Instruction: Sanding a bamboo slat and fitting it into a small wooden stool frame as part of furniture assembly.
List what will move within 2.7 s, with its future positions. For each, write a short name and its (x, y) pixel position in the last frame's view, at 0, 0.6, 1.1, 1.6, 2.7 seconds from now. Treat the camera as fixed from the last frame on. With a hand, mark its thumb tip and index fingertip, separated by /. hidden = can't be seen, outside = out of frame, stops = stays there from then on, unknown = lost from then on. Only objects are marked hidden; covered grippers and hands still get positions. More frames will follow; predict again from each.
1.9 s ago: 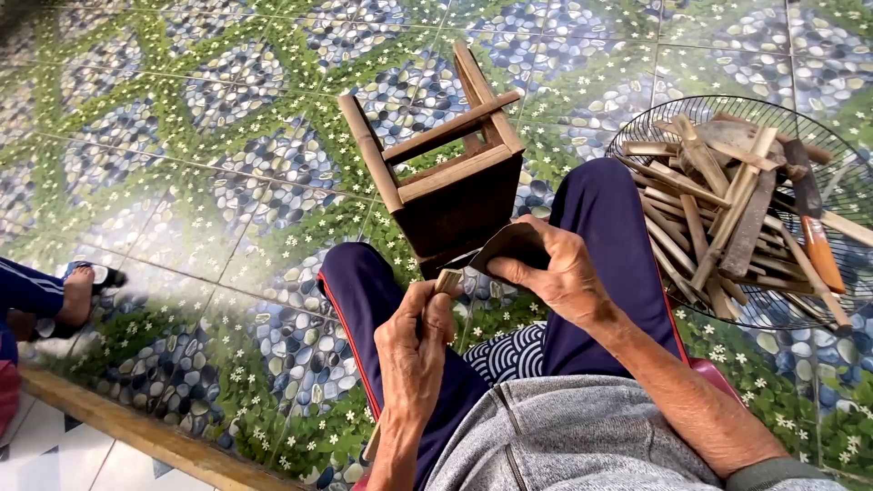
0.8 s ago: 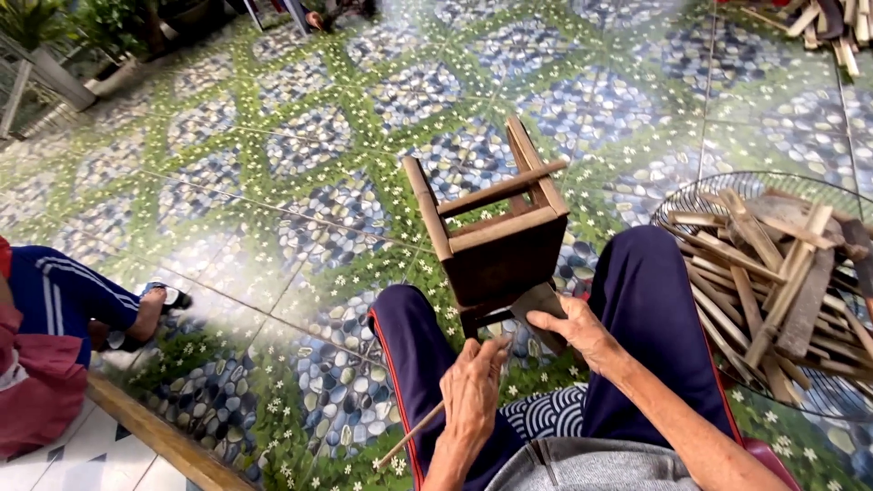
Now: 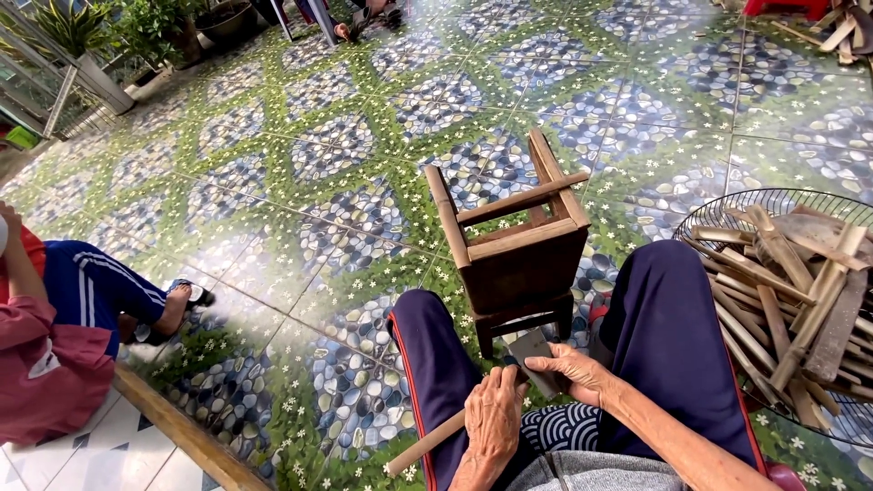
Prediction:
dark sandpaper sheet: (535, 360) (538, 345) (541, 341) (557, 326) (558, 337)
bamboo slat: (457, 423) (461, 415) (468, 409) (484, 411) (477, 414)
left hand: (524, 387)/(515, 378) (519, 377)/(511, 360) (518, 372)/(511, 355) (544, 390)/(535, 367) (532, 385)/(522, 364)
right hand: (526, 362)/(524, 358) (527, 345)/(527, 343) (531, 338)/(526, 344) (545, 325)/(549, 331) (541, 339)/(542, 334)

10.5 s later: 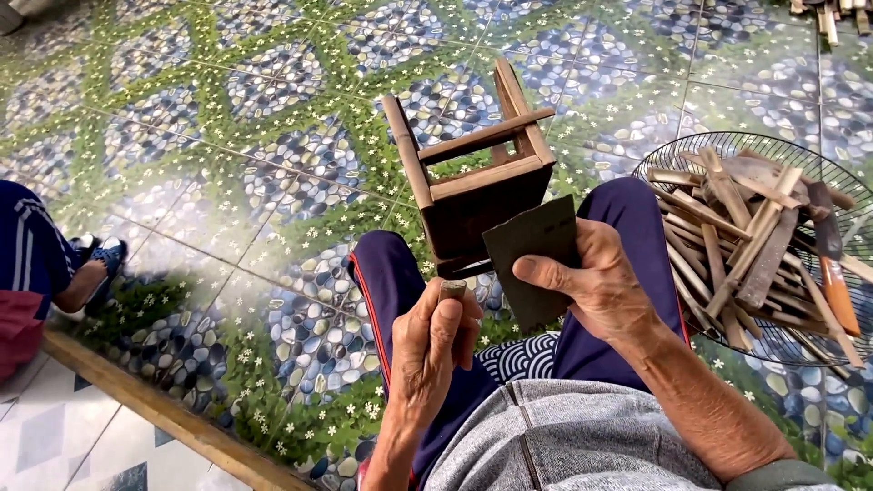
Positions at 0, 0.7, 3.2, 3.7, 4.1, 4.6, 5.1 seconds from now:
dark sandpaper sheet: (533, 259) (509, 277) (868, 332) (784, 278) (741, 239) (703, 233) (741, 187)
bamboo slat: (447, 297) (458, 299) (827, 268) (816, 286) stops
left hand: (450, 302)/(478, 318) (472, 308)/(478, 331) unknown
right hand: (520, 268)/(512, 247) (487, 286)/(505, 275) (856, 316)/outside (770, 272)/(778, 278) (732, 248)/(733, 251) (711, 248)/(695, 236) (738, 192)/(754, 181)

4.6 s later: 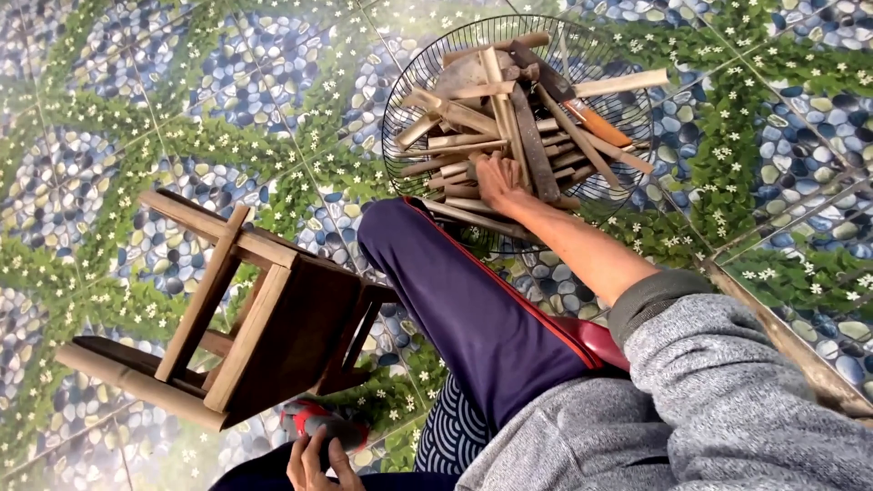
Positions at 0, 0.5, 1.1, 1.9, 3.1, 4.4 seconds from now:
dark sandpaper sheet: (479, 164) (461, 135) (383, 446) (344, 435) (355, 452) (370, 441)
bamboo slat: hidden (449, 118) outside outside outside outside
left hand: (335, 439)/(322, 430) (330, 446)/(327, 433) outside outside outside outside
right hand: (495, 172)/(477, 169) (464, 143)/(465, 125) outside outside outside outside

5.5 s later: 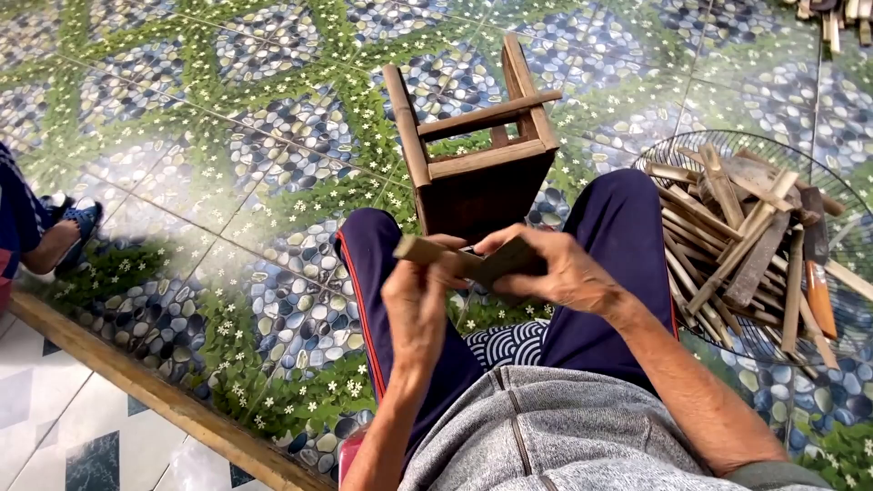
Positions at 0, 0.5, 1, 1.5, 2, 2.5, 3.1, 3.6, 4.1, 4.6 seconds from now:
dark sandpaper sheet: (507, 262) (582, 174) (740, 195) (702, 201) stops
bamboo slat: (443, 256) (458, 172) (522, 192) (494, 165) (498, 73) (608, 63) (583, 63) (579, 69) (580, 69) (582, 77)
small wooden stool frame: (477, 157) (477, 157) (477, 157) (477, 157) (451, 141) (468, 124) stops
left hand: (448, 253)/(460, 261) (412, 153)/(422, 150) (483, 151)/(494, 155) (466, 152)/(479, 153) (394, 142)/(395, 131) (395, 111)/(384, 105) (402, 120)/(391, 109) stops
right hand: (486, 296)/(476, 255) (567, 152)/(577, 149) (702, 142)/(762, 155) (525, 178)/(526, 140) (503, 104)/(513, 82) (575, 70)/(577, 76) (559, 77)/(557, 81) (555, 78)/(554, 83) (559, 81)/(560, 80) (563, 87)/(562, 83)

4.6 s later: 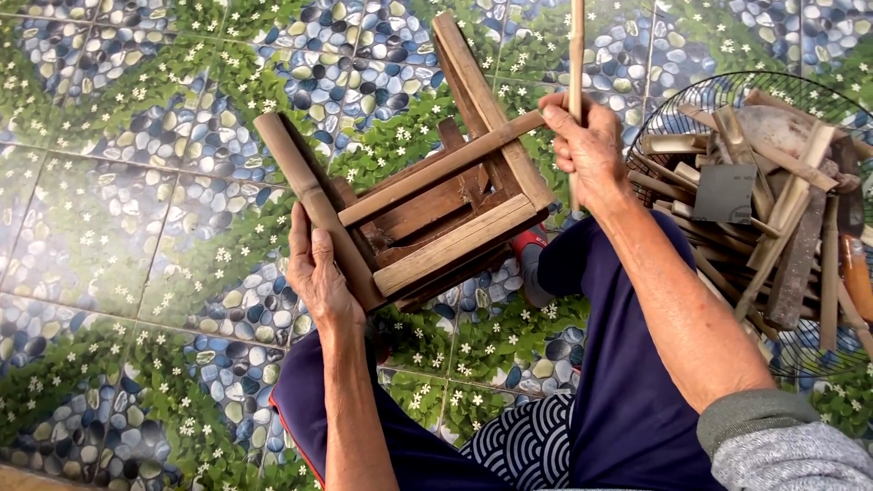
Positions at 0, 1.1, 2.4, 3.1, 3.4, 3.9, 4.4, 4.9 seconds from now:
bamboo slat: (576, 95) (574, 88) (575, 79) (589, 99) (623, 79) (496, 42) (461, 52) (466, 47)
right hand: (549, 113)/(546, 106) (542, 111)/(543, 106) (558, 96)/(546, 101) (558, 114)/(557, 113) (585, 106)/(585, 98) (504, 88)/(513, 75) (462, 82)/(487, 77) (469, 75)/(488, 77)

